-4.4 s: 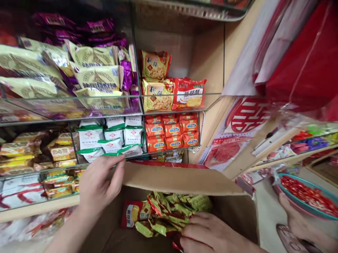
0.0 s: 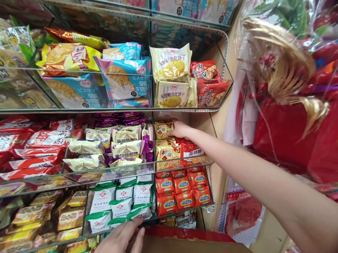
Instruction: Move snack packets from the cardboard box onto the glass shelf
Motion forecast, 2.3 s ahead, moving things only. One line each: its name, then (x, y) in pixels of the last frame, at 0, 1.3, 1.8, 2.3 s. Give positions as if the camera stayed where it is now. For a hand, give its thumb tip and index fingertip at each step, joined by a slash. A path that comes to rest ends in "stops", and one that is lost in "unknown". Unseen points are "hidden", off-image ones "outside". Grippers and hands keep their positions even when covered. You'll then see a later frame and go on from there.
right hand: (167, 134)/(169, 123) outside/(276, 244) unknown

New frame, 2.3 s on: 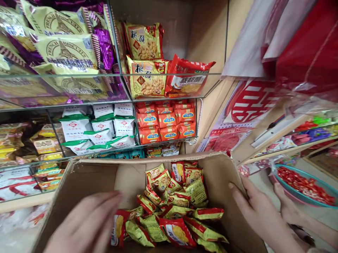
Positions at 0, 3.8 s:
open cardboard box: (151, 207) (162, 192)
right hand: (234, 187)/(231, 179) (147, 53)/(155, 25)

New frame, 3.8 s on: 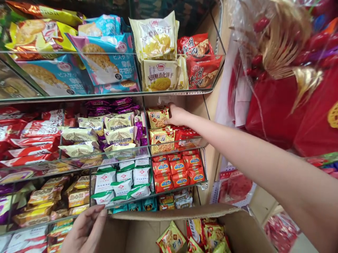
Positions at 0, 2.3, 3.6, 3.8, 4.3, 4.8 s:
yellow walnut cookie packet: hidden (181, 225) (179, 119) (165, 116) (157, 120) (159, 120)
left hand: (108, 212)/(102, 208) (179, 231)/(172, 233) unknown
right hand: (164, 124)/(168, 108) (190, 215)/(185, 207) (187, 121)/(184, 110) (173, 115)/(168, 108) (163, 116)/(160, 111) (166, 121)/(167, 108)

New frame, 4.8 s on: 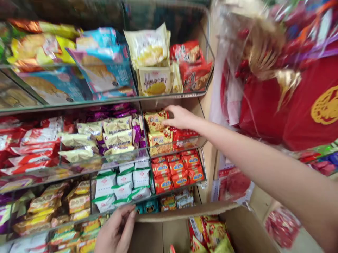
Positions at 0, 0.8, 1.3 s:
left hand: (136, 215)/(136, 209) outside (185, 225)/(187, 221)
right hand: (163, 122)/(164, 109) outside (208, 217)/(207, 227)

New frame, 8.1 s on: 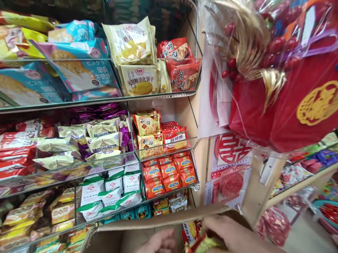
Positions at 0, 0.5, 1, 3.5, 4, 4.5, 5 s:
yellow walnut cookie packet: (205, 245) (175, 200) (172, 215) (158, 209) (176, 127) (147, 123) (149, 123)
right hand: (211, 250)/(205, 243) (183, 178)/(180, 190) (177, 188)/(175, 188) unknown

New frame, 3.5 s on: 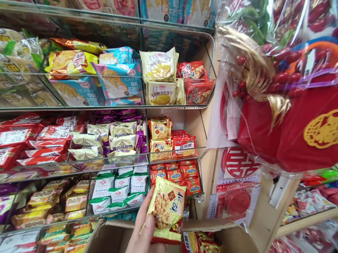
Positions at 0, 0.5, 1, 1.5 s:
yellow walnut cookie packet: (167, 209) (189, 136) (162, 129) (164, 129)
left hand: (146, 207)/(147, 188) (165, 199)/(149, 169) (152, 143)/(158, 126) (162, 141)/(162, 126)

